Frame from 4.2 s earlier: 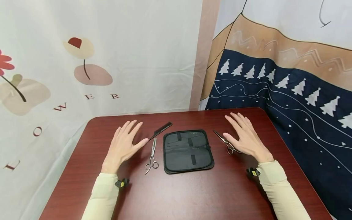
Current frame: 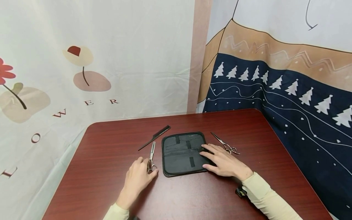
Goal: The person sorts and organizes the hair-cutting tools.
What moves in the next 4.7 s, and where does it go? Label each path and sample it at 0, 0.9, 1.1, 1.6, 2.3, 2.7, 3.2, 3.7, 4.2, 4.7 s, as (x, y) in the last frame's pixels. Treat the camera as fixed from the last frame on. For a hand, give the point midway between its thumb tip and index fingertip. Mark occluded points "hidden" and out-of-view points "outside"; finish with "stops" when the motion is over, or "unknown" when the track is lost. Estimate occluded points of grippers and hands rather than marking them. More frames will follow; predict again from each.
silver thinning scissors: (151, 158) (150, 159) (150, 159) (151, 159) (151, 155) (154, 148) (163, 138) (175, 131) (178, 128) (179, 127)
left hand: (149, 171) (145, 172) (145, 171) (143, 173) (144, 170) (147, 160) (157, 150) (168, 143) (172, 140) (174, 139)
right hand: (198, 160) (198, 160) (198, 160) (197, 160) (198, 160) (197, 160) (197, 160) (197, 160) (195, 152) (192, 136)

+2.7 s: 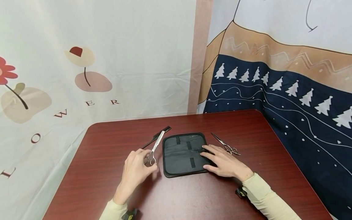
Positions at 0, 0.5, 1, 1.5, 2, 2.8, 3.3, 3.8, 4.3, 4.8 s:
silver thinning scissors: (155, 149) (164, 138) (176, 132) (179, 129) (180, 128) (183, 130) (188, 132) (193, 136) (193, 139) (193, 139)
left hand: (148, 161) (158, 151) (169, 144) (173, 141) (175, 140) (175, 142) (179, 145) (183, 149) stops
right hand: (198, 161) (198, 161) (198, 161) (196, 152) (193, 137) (192, 128) (189, 131) (190, 133) (190, 137) (190, 139)

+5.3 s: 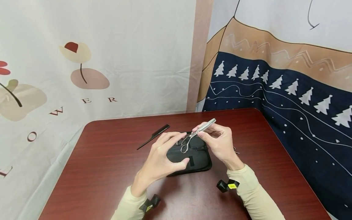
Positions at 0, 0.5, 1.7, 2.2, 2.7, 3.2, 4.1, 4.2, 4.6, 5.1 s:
silver thinning scissors: (194, 134) (195, 130) (193, 132) (192, 133) (191, 133) (184, 130) (181, 138) (181, 139) (182, 141) (183, 141)
left hand: (182, 147) (178, 141) (181, 142) (179, 142) (177, 141) (170, 139) (165, 141) (165, 142) (167, 144) (167, 144)
right hand: (192, 130) (194, 126) (193, 126) (192, 126) (191, 126) (199, 119) (185, 133) (185, 133) (185, 135) (184, 138)

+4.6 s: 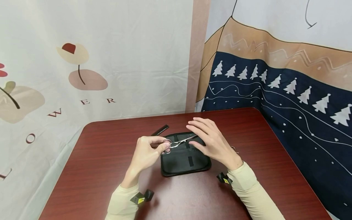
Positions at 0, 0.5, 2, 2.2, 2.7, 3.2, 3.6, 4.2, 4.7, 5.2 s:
left hand: (165, 144) (166, 145) (166, 144) (166, 144) (165, 144) (165, 143) (164, 138) (164, 133) (171, 138) (175, 141)

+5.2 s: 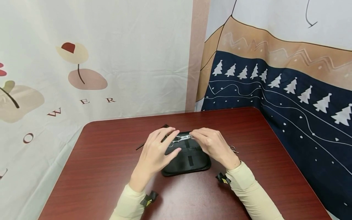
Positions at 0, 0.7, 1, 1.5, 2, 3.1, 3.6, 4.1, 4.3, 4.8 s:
silver thinning scissors: (183, 138) (182, 140) (181, 141) (180, 141) (180, 141) (172, 138) (161, 134) (156, 136) (157, 137) (155, 140)
left hand: (174, 141) (170, 142) (170, 143) (169, 143) (169, 143) (162, 140) (151, 138) (147, 139) (148, 140) (147, 142)
right hand: (187, 137) (185, 139) (184, 139) (183, 140) (183, 140) (180, 140) (185, 140) (194, 149) (196, 153) (197, 158)

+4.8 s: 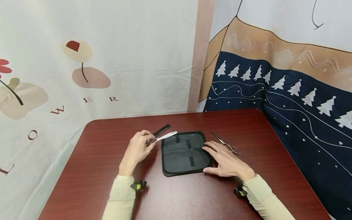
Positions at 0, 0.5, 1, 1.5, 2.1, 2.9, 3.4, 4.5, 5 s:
silver thinning scissors: (157, 139) (157, 141) (157, 142) (157, 143) (159, 142) (167, 140) (173, 139) (179, 138) (180, 138)
left hand: (149, 142) (150, 144) (148, 145) (148, 146) (151, 143) (160, 141) (165, 140) (172, 138) (173, 139)

